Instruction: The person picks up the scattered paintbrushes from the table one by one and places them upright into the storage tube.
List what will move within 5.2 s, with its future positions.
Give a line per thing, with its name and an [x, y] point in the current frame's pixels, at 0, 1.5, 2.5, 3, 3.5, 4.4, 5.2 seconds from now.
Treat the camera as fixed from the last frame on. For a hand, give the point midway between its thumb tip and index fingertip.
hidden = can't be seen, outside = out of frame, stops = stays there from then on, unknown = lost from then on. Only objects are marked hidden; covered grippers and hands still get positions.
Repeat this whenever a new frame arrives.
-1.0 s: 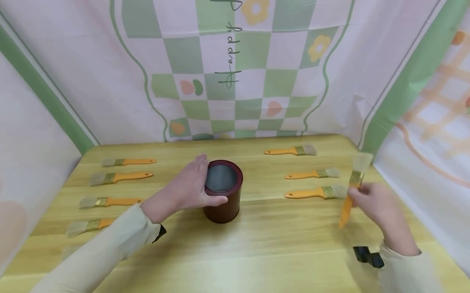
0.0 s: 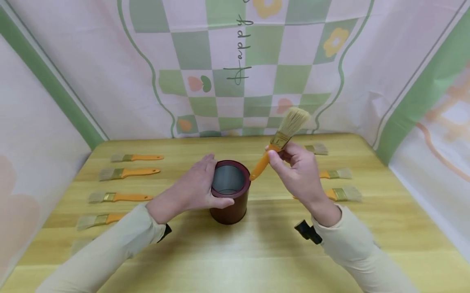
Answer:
orange-handled paintbrush: [278, 144] [227, 182] stops
wide orange-handled paintbrush: [330, 194] [330, 194] [325, 195] [346, 208] [347, 208] [349, 207] [348, 187]
right hand: [278, 151] [265, 171] [337, 192] [354, 209] unknown

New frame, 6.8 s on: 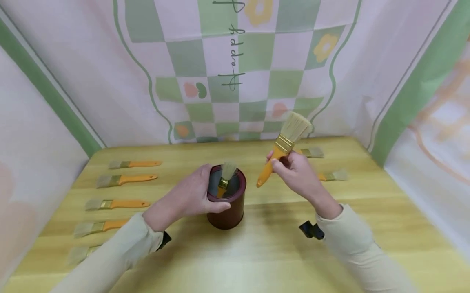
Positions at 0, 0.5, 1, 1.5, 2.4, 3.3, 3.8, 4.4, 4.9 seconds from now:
wide orange-handled paintbrush: [281, 151] [255, 153] [240, 167] [236, 175] [221, 184] stops
right hand: [281, 160] [254, 164] [243, 175] [243, 180] [256, 180] [269, 188] [294, 197] [332, 187] [338, 177]

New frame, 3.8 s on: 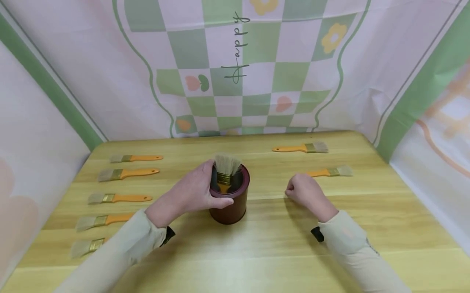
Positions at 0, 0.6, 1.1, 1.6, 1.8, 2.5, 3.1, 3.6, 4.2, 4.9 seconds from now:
orange-handled paintbrush: [324, 173] [324, 173] [322, 172] [319, 174] [324, 180] [328, 185] [325, 180] [320, 152] [283, 126] [236, 155]
right hand: [298, 193] [337, 184] [343, 173] [336, 175] [336, 178] [340, 178] [334, 177] [330, 154] [286, 131] [242, 162]

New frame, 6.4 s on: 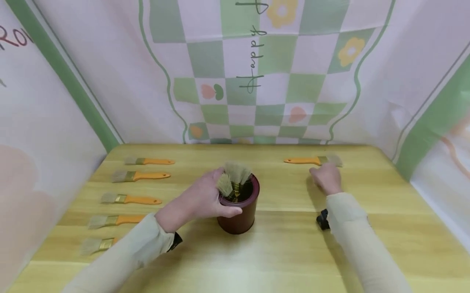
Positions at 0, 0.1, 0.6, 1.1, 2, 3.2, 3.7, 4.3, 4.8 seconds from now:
orange-handled paintbrush: [314, 160] [314, 160] [314, 160] [314, 160] [314, 160] [312, 164] [315, 164] [310, 167] [313, 183]

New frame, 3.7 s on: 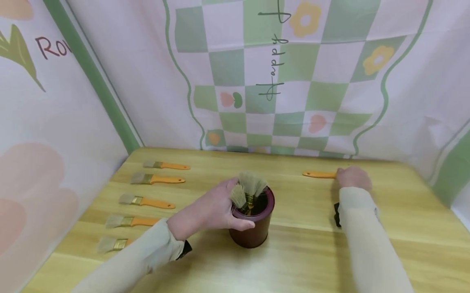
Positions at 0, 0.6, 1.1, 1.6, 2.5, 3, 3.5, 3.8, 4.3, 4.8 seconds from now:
orange-handled paintbrush: [335, 175] [330, 178] [333, 194] [333, 177] [330, 134] [295, 145] [273, 162] [267, 170] [263, 177] [252, 199]
right hand: [354, 177] [347, 182] [341, 185] unknown

